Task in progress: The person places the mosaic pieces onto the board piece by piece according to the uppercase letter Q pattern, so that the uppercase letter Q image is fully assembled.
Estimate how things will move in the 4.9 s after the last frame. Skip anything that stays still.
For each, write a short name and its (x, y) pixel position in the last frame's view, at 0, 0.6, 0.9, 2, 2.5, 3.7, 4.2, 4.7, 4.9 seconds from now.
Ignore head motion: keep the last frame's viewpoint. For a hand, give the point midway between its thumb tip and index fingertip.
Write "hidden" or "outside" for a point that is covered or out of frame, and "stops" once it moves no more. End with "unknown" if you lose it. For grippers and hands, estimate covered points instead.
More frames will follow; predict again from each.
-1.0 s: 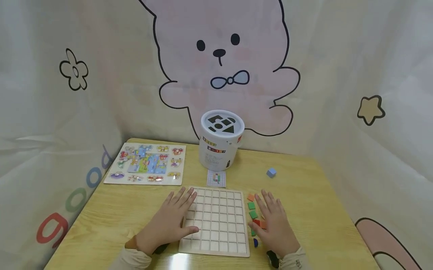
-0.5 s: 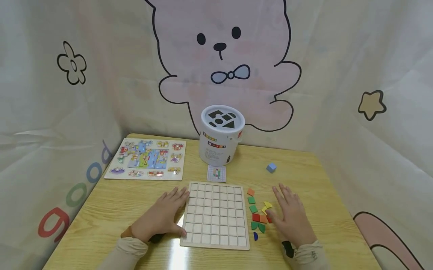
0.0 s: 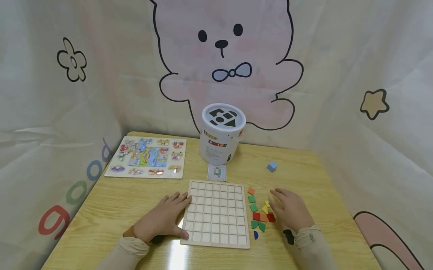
yellow quarter-circle tile: (267, 203) (267, 203) (267, 204) (256, 195) (218, 194) (209, 193) stops
right hand: (274, 198) (272, 209) (272, 210) (258, 198) (222, 196) (236, 178) (270, 203) (273, 223) (274, 223)

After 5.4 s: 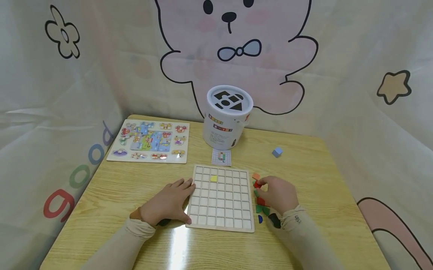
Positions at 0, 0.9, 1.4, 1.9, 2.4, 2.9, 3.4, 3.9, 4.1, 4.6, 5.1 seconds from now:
red square tile: (257, 185) (221, 178) stops
yellow quarter-circle tile: (269, 194) (269, 194) (269, 194) (269, 194) (269, 195) (259, 184) (234, 180) (228, 180) stops
right hand: (260, 190) (225, 183) (242, 171) (270, 185) (271, 197) (261, 185) (235, 182) (230, 184) (230, 184) (252, 169) (269, 196)

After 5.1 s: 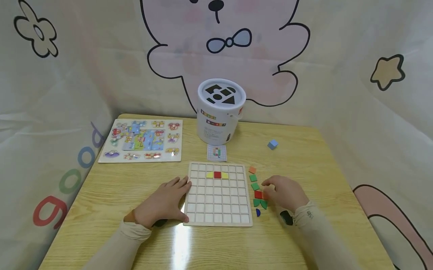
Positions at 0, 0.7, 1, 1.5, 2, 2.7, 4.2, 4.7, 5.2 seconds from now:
orange square tile: (263, 193) (261, 188) (243, 183) (213, 184) (208, 182) stops
orange square tile: (252, 170) (252, 170) (252, 170) (252, 170) (252, 170) (252, 170) (208, 189) stops
right hand: (266, 189) (263, 189) (245, 184) (217, 186) (212, 187) (253, 171) (212, 193) (233, 177) (256, 181)

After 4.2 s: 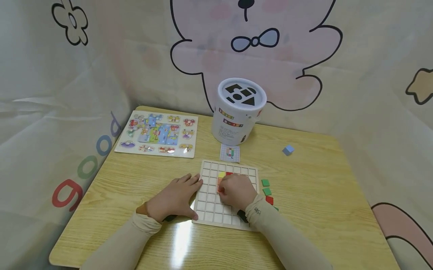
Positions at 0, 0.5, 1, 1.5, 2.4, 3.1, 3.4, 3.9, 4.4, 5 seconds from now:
green square tile: (265, 183) (265, 183) (265, 182) (259, 182) (237, 184) stops
green square tile: (267, 191) (267, 191) (267, 191) hidden hidden (268, 192) (264, 189) (237, 192) stops
right hand: (223, 194) (246, 180) (268, 186) (261, 186) (245, 191) (270, 194) (265, 191) (238, 193) (249, 189) (272, 203)

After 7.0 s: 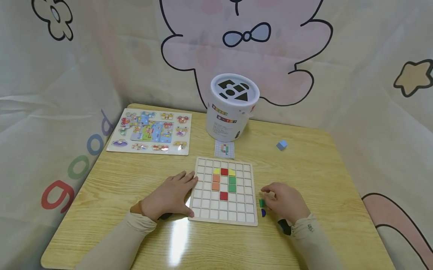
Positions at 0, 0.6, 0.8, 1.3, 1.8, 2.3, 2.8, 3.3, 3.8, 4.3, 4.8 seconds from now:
green quarter-circle tile: (262, 203) (262, 202) (259, 200) (233, 197) (217, 196) stops
right hand: (265, 197) (262, 203) (260, 202) (233, 200) (219, 202) (218, 201) (219, 199) (218, 200) (243, 186) (272, 204) (271, 208)

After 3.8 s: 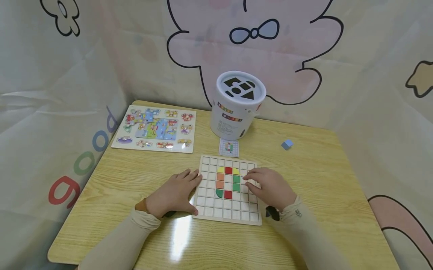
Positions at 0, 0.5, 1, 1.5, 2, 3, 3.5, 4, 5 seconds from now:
green quarter-circle tile: (274, 203) (275, 202) (274, 205) (258, 198) (239, 197) stops
right hand: (248, 185) (277, 204) (276, 208) (259, 201) (241, 201) (241, 203) (241, 198) (274, 191) (268, 210)

